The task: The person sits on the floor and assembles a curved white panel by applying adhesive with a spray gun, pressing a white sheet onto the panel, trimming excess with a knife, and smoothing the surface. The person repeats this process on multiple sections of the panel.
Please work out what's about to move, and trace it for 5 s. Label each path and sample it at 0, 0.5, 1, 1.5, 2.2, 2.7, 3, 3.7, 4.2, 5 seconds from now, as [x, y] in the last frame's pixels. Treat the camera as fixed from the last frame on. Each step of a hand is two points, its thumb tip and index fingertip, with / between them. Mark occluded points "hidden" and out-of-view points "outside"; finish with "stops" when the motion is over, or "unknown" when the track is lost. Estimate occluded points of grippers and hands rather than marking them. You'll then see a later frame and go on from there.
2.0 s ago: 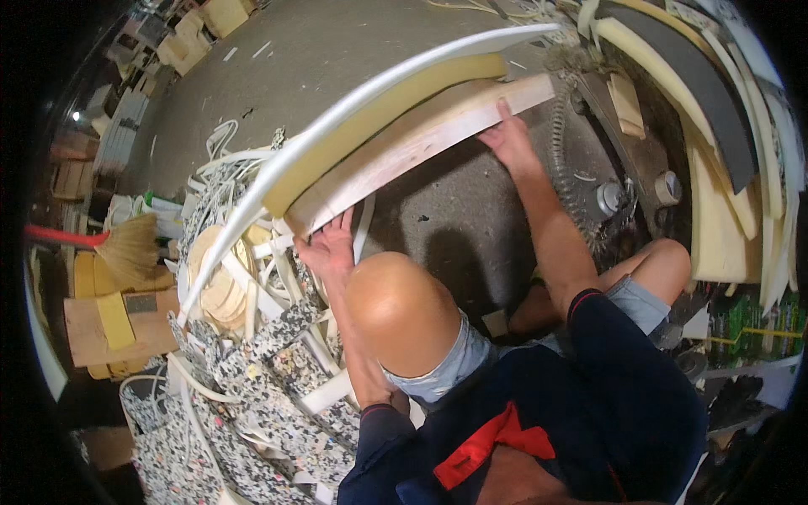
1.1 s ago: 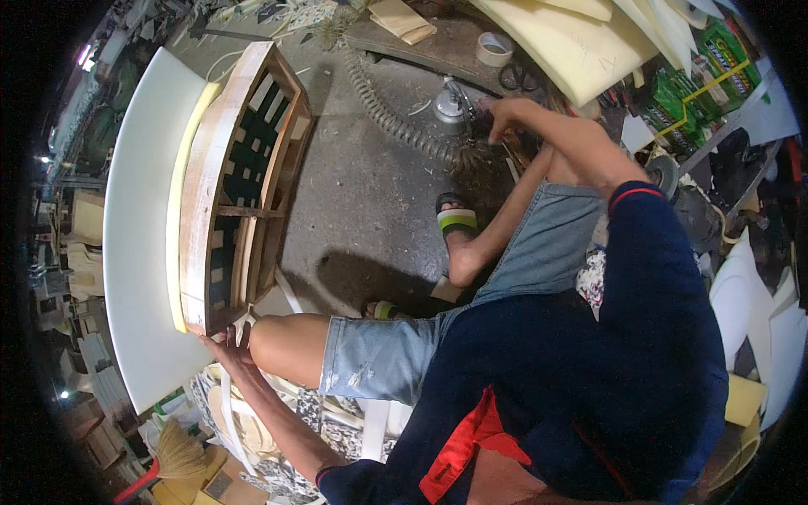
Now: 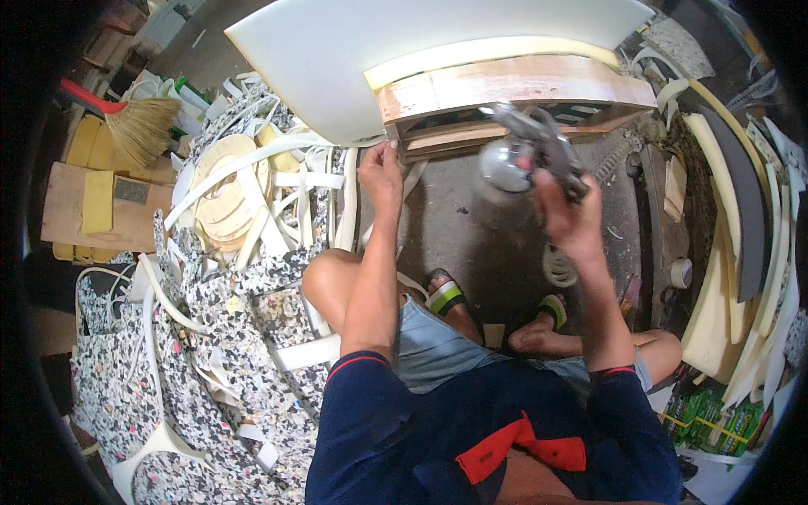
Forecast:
curved wooden frame with yellow foam padding: [511, 95] [512, 90] [512, 87] [499, 92] [500, 87] [501, 90] [500, 92] [503, 90] [496, 91] [492, 95]
white foam sheet: [417, 23] [421, 28] [409, 27] [407, 19] [422, 13] [418, 20] [409, 17] [410, 32] [399, 25] [425, 8]
metal spray gun with coiled hose: [518, 158] [438, 142] [451, 141] [546, 129] [627, 133] [621, 148] [558, 146] [417, 154] [504, 146] [650, 150]
left hand: [391, 144]/[392, 147] [394, 144]/[393, 148] [390, 144]/[391, 149] [383, 143]/[385, 148] [376, 142]/[379, 151] [377, 140]/[385, 149] [384, 149]/[385, 148] [395, 157]/[391, 146] [400, 147]/[388, 150] [378, 141]/[378, 161]
right hand: [536, 175]/[531, 164] [439, 113]/[457, 139] [456, 111]/[464, 142] [563, 93]/[556, 121] [648, 91]/[640, 116] [640, 106]/[635, 136] [582, 114]/[575, 152] [424, 118]/[429, 149] [532, 115]/[527, 155] [668, 117]/[660, 148]

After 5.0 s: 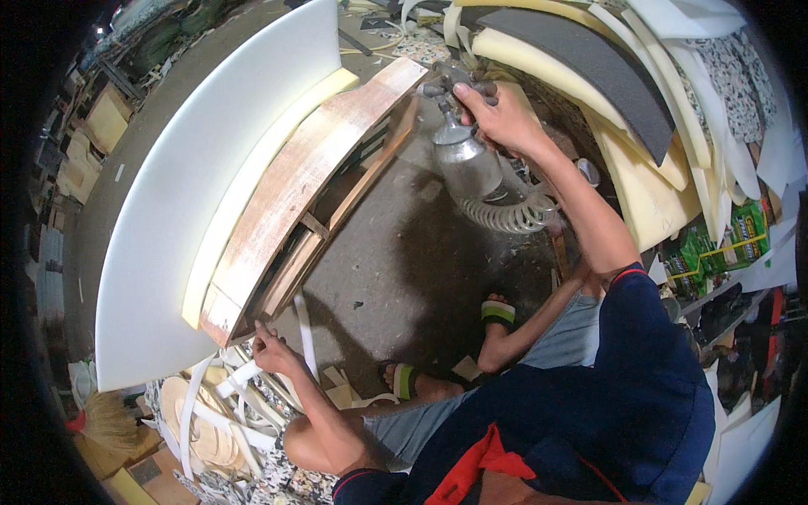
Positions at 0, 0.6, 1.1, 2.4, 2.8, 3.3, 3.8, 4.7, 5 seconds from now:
curved wooden frame with yellow foam padding: [300, 196] [302, 195] [298, 194] [344, 237] [333, 271] [339, 276] [334, 279] [352, 335] [352, 335]
white foam sheet: [189, 177] [193, 175] [188, 181] [203, 216] [196, 307] [208, 298] [209, 293] [242, 313] [265, 320]
metal spray gun with coiled hose: [461, 141] [479, 112] [461, 131] [563, 128] [526, 198] [539, 214] [542, 225] stops
left hand: [255, 322]/[270, 334] [255, 323]/[269, 334] [257, 319]/[270, 326] [269, 327]/[274, 292] [281, 352]/[293, 312] [293, 357]/[304, 315] [302, 351]/[322, 316] [242, 369]/[212, 341] [260, 375]/[253, 343]
right hand: [454, 87]/[472, 121] [471, 59]/[480, 81] [448, 73]/[463, 100] [607, 108]/[596, 98] [538, 197]/[544, 183] [542, 226]/[554, 215] [529, 260]/[537, 249] [282, 224]/[260, 192] [302, 249]/[262, 257]

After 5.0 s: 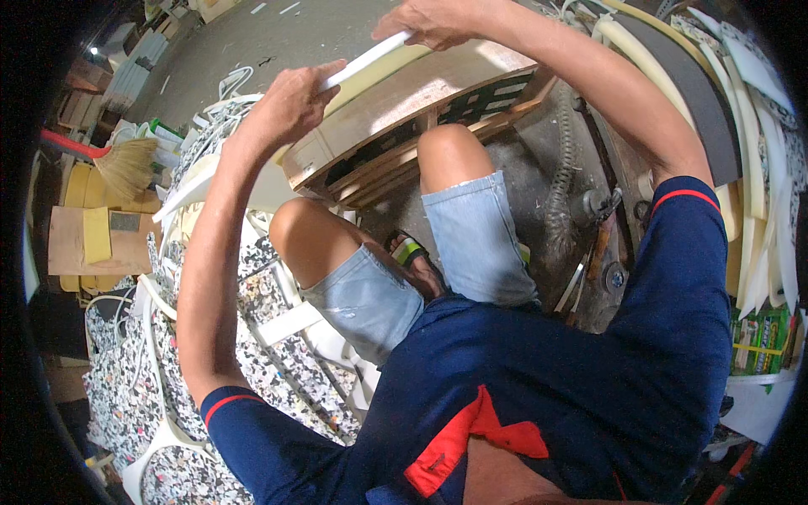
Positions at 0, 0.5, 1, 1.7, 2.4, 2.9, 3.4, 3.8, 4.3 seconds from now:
curved wooden frame with yellow foam padding: [410, 107] [428, 138] [538, 81] [493, 115] hidden hidden hidden [556, 69] [436, 150]
white foam sheet: [360, 63] [373, 106] [384, 121] [342, 146] [342, 142] [340, 139] [379, 124] [397, 111] [402, 101]
left hand: [328, 85]/[342, 67] [355, 149]/[369, 118] [366, 173]/[376, 137] [288, 217]/[304, 159] [307, 238]/[309, 204] [317, 242]/[314, 208] [312, 244]/[310, 215] [326, 146]/[297, 116] [304, 120]/[297, 94]
right hand: [416, 43]/[386, 34] [448, 90]/[415, 79] [448, 123]/[425, 102] [403, 190]/[359, 137] [367, 189]/[335, 179] [355, 216]/[333, 183] [320, 186]/[299, 133] [575, 64]/[553, 76] [570, 74]/[503, 80]

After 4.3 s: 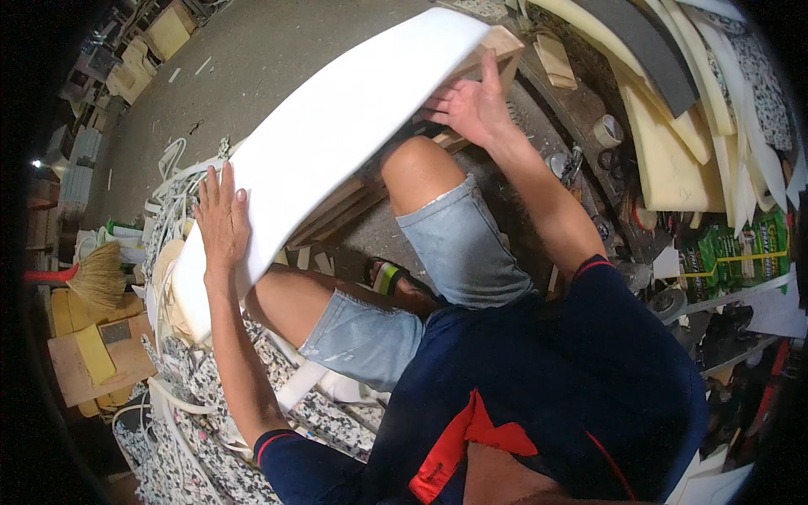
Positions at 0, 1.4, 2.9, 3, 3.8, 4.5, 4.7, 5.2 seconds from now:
curved wooden frame with yellow foam padding: [379, 177] [540, 61] [531, 81] stops
white foam sheet: [328, 139] [364, 135] [382, 119] [377, 116] [383, 114] [365, 140] [357, 149] [357, 156]
left hand: [241, 190]/[226, 165] [424, 139]/[420, 92] [431, 141]/[428, 102] [422, 124]/[415, 87] [463, 93]/[472, 56] [469, 92]/[483, 58] [472, 91]/[482, 57] [426, 189]/[396, 128]
right hand: [492, 52]/[425, 79] [485, 87]/[457, 66] [504, 137]/[484, 114] [505, 137]/[484, 112] [501, 144]/[485, 119] [501, 148]/[487, 127] [503, 147]/[489, 126] [471, 172]/[456, 133]

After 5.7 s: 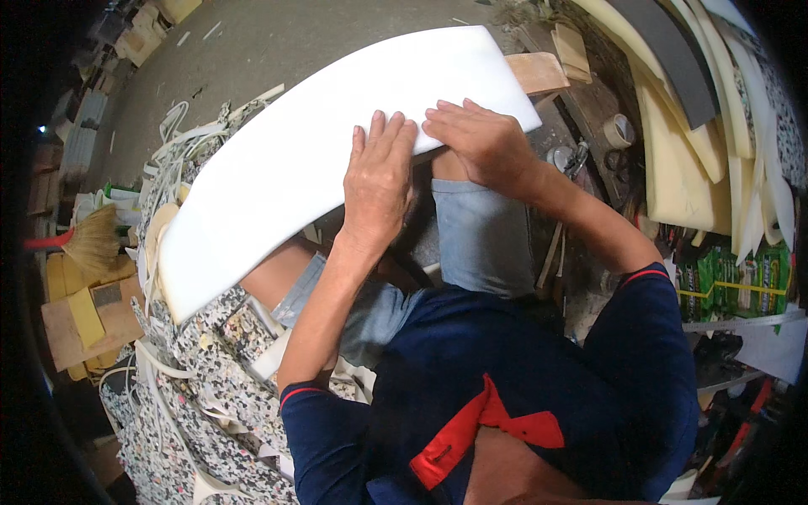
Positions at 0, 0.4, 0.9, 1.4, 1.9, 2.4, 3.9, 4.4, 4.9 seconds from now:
curved wooden frame with yellow foam padding: [537, 73] [536, 73] [533, 75] [541, 70] [527, 57] [525, 57] [520, 50] [538, 79] [524, 78]
white foam sheet: [328, 139] [331, 139] [346, 129] [320, 145] [285, 167] [321, 137] [308, 137] [356, 138] [350, 115]
left hand: [399, 160]/[407, 122] [406, 169]/[413, 139] [395, 173]/[403, 142] [431, 174]/[420, 130] [340, 114]/[294, 92] [247, 149]/[210, 145] [246, 159]/[214, 141] [245, 188]/[212, 168] [291, 150]/[269, 112]
right hand: [448, 138]/[430, 122] [438, 165]/[430, 137] [398, 81]/[431, 30] [428, 92]/[448, 35] [431, 87]/[427, 36] [359, 114]/[374, 60] [380, 106]/[375, 45] [565, 39]/[563, 49] [575, 215]/[577, 231]

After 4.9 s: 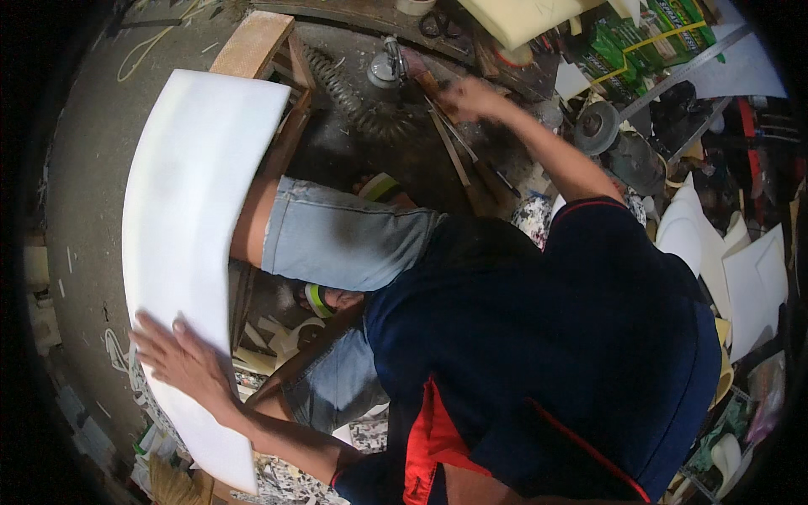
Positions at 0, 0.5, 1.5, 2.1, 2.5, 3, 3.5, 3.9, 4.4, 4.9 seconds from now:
curved wooden frame with yellow foam padding: [263, 57] [249, 47] [239, 45] [239, 45] [239, 45] [239, 45] [239, 45] [239, 45] [239, 45] hidden
white foam sheet: [183, 240] [168, 272] [175, 272] [177, 265] [174, 263] [177, 274] [182, 278] [186, 281] [185, 283] [178, 323]
long-bladed knife: [454, 158] [454, 158] outside outside [301, 6] [280, 24] [249, 71] [234, 98] [208, 161] [191, 224]
left hand: [177, 322]/[139, 313] [216, 188]/[168, 160] [307, 153]/[317, 150] [272, 115]/[289, 112] [277, 111]/[290, 108] [283, 104]/[293, 102] [284, 102]/[303, 101] [291, 99]/[303, 97] [302, 92]/[315, 88] [245, 323]/[260, 281]
right hand: [440, 103]/[455, 113] [470, 199]/[470, 185] outside outside outside outside [306, 15]/[274, 13] [294, 27]/[260, 24] [258, 79]/[219, 84] [216, 166]/[186, 172]

